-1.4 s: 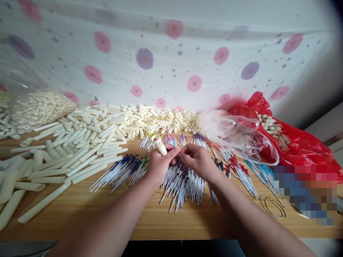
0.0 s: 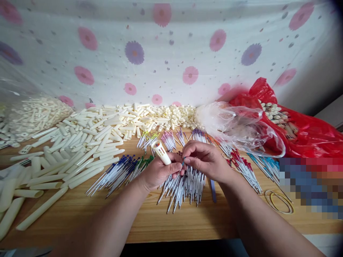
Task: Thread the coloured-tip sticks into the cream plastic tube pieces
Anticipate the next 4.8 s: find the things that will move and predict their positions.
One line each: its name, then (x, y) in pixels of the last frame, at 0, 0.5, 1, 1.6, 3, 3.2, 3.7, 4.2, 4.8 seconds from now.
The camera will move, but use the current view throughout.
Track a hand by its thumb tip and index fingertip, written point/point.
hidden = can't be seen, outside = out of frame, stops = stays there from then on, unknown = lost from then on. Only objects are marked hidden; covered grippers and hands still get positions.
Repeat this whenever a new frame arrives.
cream slotted plastic tube: (162, 153) (169, 158) (172, 158) (172, 157) (176, 151) (176, 149) (171, 144) stops
teal-tipped stick: (183, 161) (208, 166) (191, 163) (193, 160) (180, 151) (180, 150) (174, 144) stops
left hand: (183, 165)/(184, 168) (179, 154)/(177, 157) (179, 155)/(178, 157) (180, 155)/(178, 158) (178, 155)/(176, 147) (176, 153)/(174, 145) (170, 148)/(168, 142) stops
right hand: (186, 161)/(187, 162) (229, 171)/(229, 169) (198, 170)/(200, 169) (200, 166)/(203, 164) (189, 151)/(188, 153) (188, 150)/(187, 152) (189, 149)/(183, 145) (190, 148)/(185, 144) (190, 146)/(184, 144)

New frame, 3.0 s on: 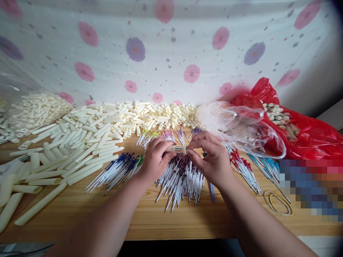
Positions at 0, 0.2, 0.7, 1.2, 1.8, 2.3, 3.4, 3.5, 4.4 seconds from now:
cream slotted plastic tube: (175, 149) (175, 148) (171, 143) (172, 143) (171, 143) (171, 143) (169, 145) (170, 147) (167, 152)
teal-tipped stick: (180, 150) (179, 149) (173, 143) (174, 143) (173, 143) (173, 143) hidden hidden hidden
red-tipped stick: hidden hidden hidden hidden hidden hidden (259, 174) (260, 179) (199, 154)
left hand: (177, 154)/(176, 146) (175, 152)/(174, 144) (169, 147)/(168, 140) (169, 146)/(168, 139) (169, 146)/(168, 140) (170, 146)/(169, 140) (177, 152)/(170, 152) (177, 153)/(170, 156) (181, 158)/(181, 156)
right hand: (189, 149)/(188, 152) (187, 149)/(186, 151) (188, 148)/(183, 144) (189, 147)/(184, 143) (190, 145)/(184, 142) (189, 146)/(184, 143) (265, 175)/(257, 173) (269, 181)/(261, 179) (201, 158)/(203, 161)

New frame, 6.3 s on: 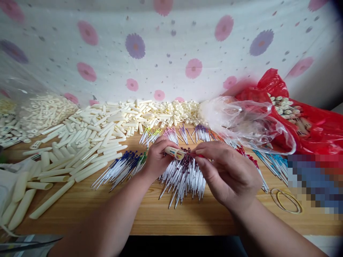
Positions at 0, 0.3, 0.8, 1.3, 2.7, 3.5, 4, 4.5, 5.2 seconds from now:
cream slotted plastic tube: (173, 152) (177, 148) (178, 148) (176, 145) (177, 142) (163, 145) (168, 149) (170, 153) (177, 149)
red-tipped stick: (190, 152) (187, 148) (182, 148) (179, 146) hidden hidden hidden hidden hidden
black-tipped stick: hidden hidden hidden hidden (227, 163) (179, 144) (181, 147) (185, 147) (191, 148)
left hand: (181, 152)/(179, 151) (175, 155)/(181, 143) (176, 152)/(177, 143) (173, 149)/(173, 140) (174, 145)/(176, 145) (180, 148)/(178, 150) (182, 151)/(179, 153) (180, 148)/(177, 151) (181, 155)/(180, 146)
right hand: (199, 162)/(196, 159) (195, 154)/(189, 151) (192, 149)/(192, 152) (190, 148)/(185, 148) (229, 167)/(226, 162) (180, 151)/(179, 141) (183, 148)/(185, 150) unknown

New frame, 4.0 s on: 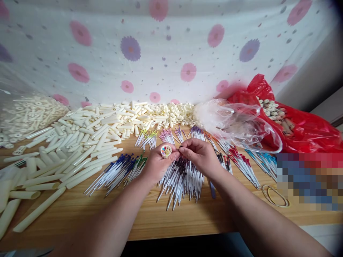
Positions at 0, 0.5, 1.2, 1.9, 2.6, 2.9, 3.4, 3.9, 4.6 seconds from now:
cream slotted plastic tube: (166, 151) (168, 155) (174, 151) (177, 149) (169, 141) (171, 141) (171, 140) (170, 139) (172, 140)
black-tipped stick: (178, 148) (182, 149) (189, 149) (180, 149) hidden hidden hidden hidden hidden
left hand: (179, 153)/(176, 155) (177, 150)/(175, 153) (179, 156)/(177, 148) (175, 153)/(174, 145) (168, 145)/(169, 141) (169, 145)/(171, 143) (168, 144)/(170, 142) (167, 142)/(169, 142) (169, 144)/(171, 145)

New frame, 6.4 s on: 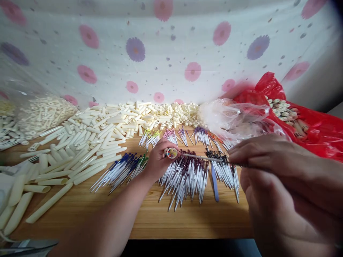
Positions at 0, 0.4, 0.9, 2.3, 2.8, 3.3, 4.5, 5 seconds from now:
cream slotted plastic tube: (170, 153) (173, 154) (176, 150) (201, 176) (191, 167) (153, 140) (171, 149) (176, 158)
dark brown-tipped stick: (205, 149) (192, 161) (186, 149) hidden hidden hidden hidden hidden
green-tipped stick: hidden hidden hidden hidden hidden (177, 152) (220, 137) (202, 166)
left hand: (181, 152)/(179, 153) (182, 155)/(181, 153) (177, 156)/(179, 146) (191, 186)/(194, 184) (182, 173)/(185, 176) (168, 144)/(166, 146) (180, 153)/(175, 158) (185, 158)/(181, 162)

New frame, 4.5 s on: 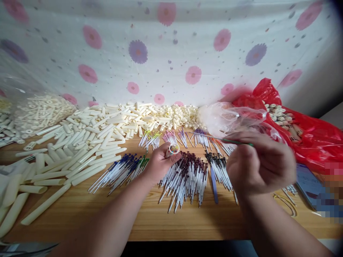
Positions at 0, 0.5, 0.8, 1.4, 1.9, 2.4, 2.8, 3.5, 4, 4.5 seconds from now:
cream slotted plastic tube: (173, 150) (177, 159) (179, 158) (180, 151) (181, 150) (186, 166) (183, 161) (157, 140) (152, 136) (169, 152)
green-tipped stick: (222, 139) (205, 167) (194, 159) (184, 152) (181, 150) hidden hidden hidden hidden hidden
dark blue-tipped stick: hidden hidden hidden hidden hidden hidden hidden (174, 153) (170, 152) (228, 148)
left hand: (182, 154)/(176, 158) (186, 159)/(182, 163) (186, 159)/(182, 160) (177, 155)/(179, 147) (177, 156)/(179, 152) (174, 175)/(180, 175) (174, 168)/(175, 172) (172, 143)/(168, 144) (169, 142)/(166, 144) (179, 152)/(175, 156)
right hand: (238, 149)/(237, 143) (216, 174)/(210, 177) (199, 166)/(195, 163) (194, 154)/(194, 154) (208, 140)/(202, 138) (140, 156)/(140, 160) (141, 156)/(140, 161) (175, 159)/(178, 158) (176, 161)/(170, 158) (240, 157)/(245, 150)

